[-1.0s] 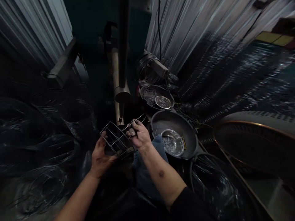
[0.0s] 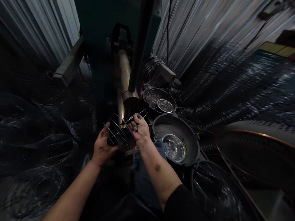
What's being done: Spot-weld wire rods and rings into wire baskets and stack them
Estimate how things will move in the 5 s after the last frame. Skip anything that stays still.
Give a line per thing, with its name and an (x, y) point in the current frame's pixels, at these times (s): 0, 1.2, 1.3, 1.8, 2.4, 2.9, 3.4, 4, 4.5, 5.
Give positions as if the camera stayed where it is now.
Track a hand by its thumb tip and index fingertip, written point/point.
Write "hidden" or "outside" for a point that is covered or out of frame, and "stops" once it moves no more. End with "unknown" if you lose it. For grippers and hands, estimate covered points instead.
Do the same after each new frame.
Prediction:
round wire basket with arched handle: (118, 131) (119, 131) (119, 131) (119, 128) (120, 127) (116, 136) (129, 176) (128, 203) (128, 193) (131, 184)
right hand: (133, 113)/(136, 117) (132, 116)/(136, 119) (133, 116)/(136, 119) (130, 113)/(135, 116) (129, 111)/(134, 114) (126, 129)/(130, 129) (106, 191)/(102, 188) (134, 140)/(128, 136) (133, 130)/(130, 130) (131, 124)/(130, 124)

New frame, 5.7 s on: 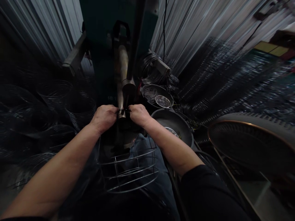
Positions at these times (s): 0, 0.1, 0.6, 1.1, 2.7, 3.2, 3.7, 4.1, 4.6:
round wire basket with arched handle: (128, 160) (128, 158) (127, 157) (127, 158) hidden hidden hidden (114, 139) (111, 139)
small wire hook: hidden hidden hidden hidden hidden hidden (176, 137) (163, 147) (130, 130)
left hand: (117, 113)/(120, 112) (117, 113)/(120, 112) (114, 115)/(112, 112) (114, 115)/(113, 112) unknown
right hand: (128, 112)/(127, 112) (129, 112)/(127, 112) (133, 111)/(133, 110) (133, 111)/(136, 110) (171, 139)/(171, 137) (164, 139)/(166, 138) (172, 136)/(174, 134) (162, 147)/(163, 147) (131, 133)/(132, 133)

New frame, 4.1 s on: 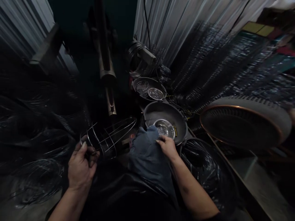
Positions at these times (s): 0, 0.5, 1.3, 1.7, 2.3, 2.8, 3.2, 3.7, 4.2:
round wire basket with arched handle: (104, 139) (100, 139) (97, 125) (94, 123) (92, 122) (93, 142) (108, 162) (101, 144) (105, 137)
small wire hook: (157, 140) (119, 127) (110, 108) (111, 109) (113, 105) hidden hidden hidden hidden
left hand: (89, 143)/(88, 137) (91, 141)/(85, 134) (87, 122)/(84, 118) (87, 120)/(85, 115) (84, 115)/(80, 117) (76, 134)/(83, 135) (89, 196)/(104, 178) (97, 154)/(90, 147) (101, 142)/(96, 139)
right hand: (155, 140)/(156, 140) (119, 130)/(121, 130) (113, 112)/(116, 114) (112, 110)/(116, 112) (114, 104)/(117, 106) (99, 155)/(98, 151) (117, 137)/(115, 138) (158, 127)/(160, 127) (160, 136)/(161, 135)

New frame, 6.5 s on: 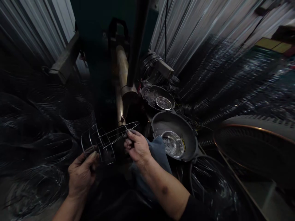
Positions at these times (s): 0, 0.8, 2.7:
round wire basket with arched handle: (101, 144) (100, 139) (17, 206)
small wire hook: (126, 128) (125, 121) hidden
left hand: (97, 151)/(94, 147) (95, 141)/(91, 139) (27, 213)/(22, 211)
right hand: (127, 132)/(129, 133) (130, 125)/(132, 121) (118, 175)/(114, 169)

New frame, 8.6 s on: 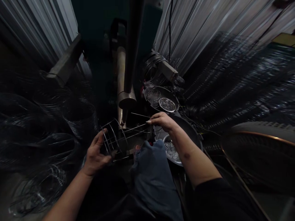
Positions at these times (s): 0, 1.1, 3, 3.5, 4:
round wire basket: (115, 139) (117, 133) stops
U-shaped wire rod: (143, 125) (143, 118) stops
left hand: (115, 149)/(105, 130) (118, 141)/(107, 122) (118, 140)/(107, 120) unknown
right hand: (147, 122)/(149, 124) (146, 116)/(149, 117) stops

